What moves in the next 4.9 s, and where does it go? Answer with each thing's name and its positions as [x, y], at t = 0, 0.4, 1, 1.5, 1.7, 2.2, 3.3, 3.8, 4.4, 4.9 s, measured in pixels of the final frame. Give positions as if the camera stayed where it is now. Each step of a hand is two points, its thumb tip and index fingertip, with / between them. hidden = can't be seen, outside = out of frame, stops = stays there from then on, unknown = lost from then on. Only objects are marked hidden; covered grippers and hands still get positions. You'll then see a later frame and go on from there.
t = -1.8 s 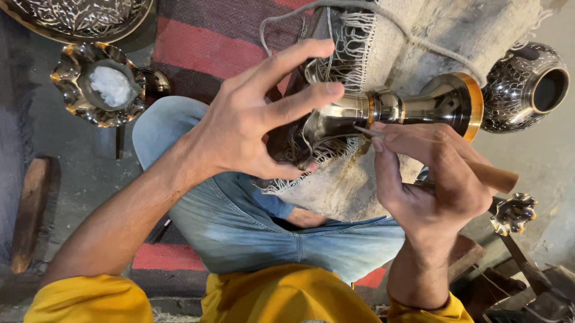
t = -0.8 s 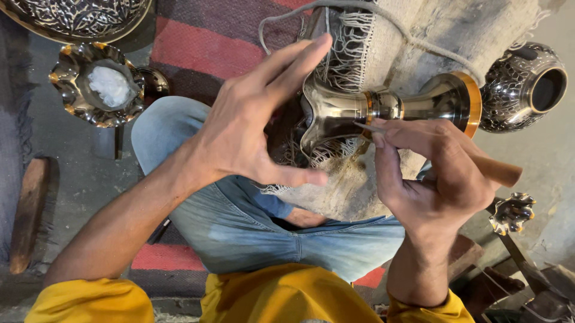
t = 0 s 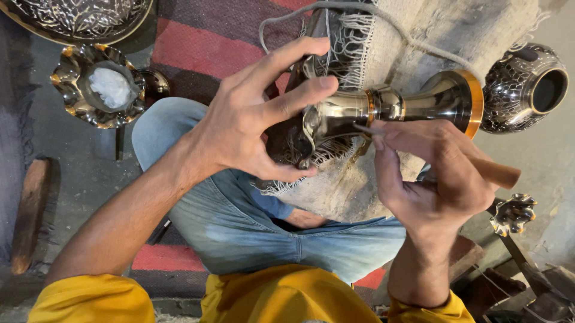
dark metal vase with fluted rim and orange bands: [385, 107] [385, 105] [369, 105] [351, 98] [349, 97] [347, 122] [353, 145] [352, 147] [347, 151] [346, 150]
wooden-handled engraving tool: [440, 153] [441, 149] [399, 193] [384, 196] [383, 197] [439, 178] [453, 158] [446, 157] [446, 158] [443, 161]
left hand: [310, 161]/[326, 88] [310, 166]/[325, 68] [301, 159]/[309, 44] [291, 152]/[292, 51] [291, 153]/[292, 48] [284, 176]/[297, 101] [299, 176]/[337, 210] [303, 185]/[332, 195] [297, 191]/[315, 181] [296, 188]/[316, 196]
right hand: [386, 139]/[449, 133] [385, 131]/[412, 121] [371, 176]/[396, 175] [358, 177]/[380, 189] [359, 178]/[380, 190] [400, 164]/[408, 159] [396, 146]/[406, 145] [391, 150]/[400, 146] [387, 152]/[397, 148] [389, 152]/[399, 152]

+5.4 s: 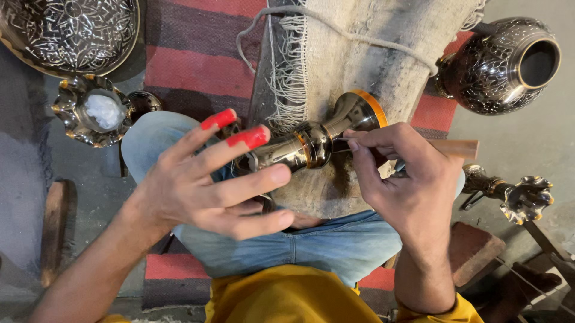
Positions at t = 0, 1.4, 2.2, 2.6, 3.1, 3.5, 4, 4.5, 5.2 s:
wooden-handled engraving tool: [410, 144] [402, 145] [402, 142] [400, 145] stops
left hand: [274, 204]/[291, 210] [265, 214]/[269, 159] [263, 186]/[292, 196] [261, 200]/[284, 184] [265, 217]/[274, 161] [249, 172]/[292, 200] [254, 204]/[274, 176] [256, 184]/[285, 195] [265, 218]/[261, 149]

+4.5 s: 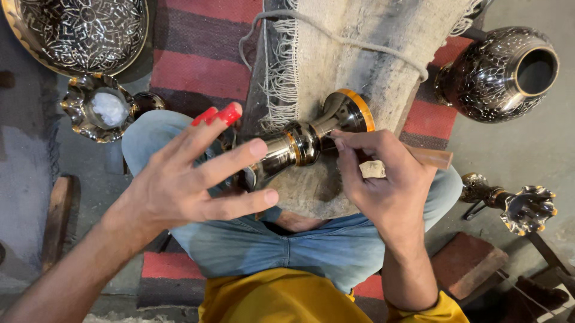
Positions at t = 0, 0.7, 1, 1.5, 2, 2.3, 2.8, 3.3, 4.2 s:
left hand: [250, 182]/[275, 191] [258, 216]/[252, 145] [263, 225]/[245, 142] [259, 213]/[255, 162] [264, 219]/[249, 148] [268, 220]/[238, 131] [269, 231]/[233, 137] [242, 182]/[271, 193] [255, 215]/[258, 175]

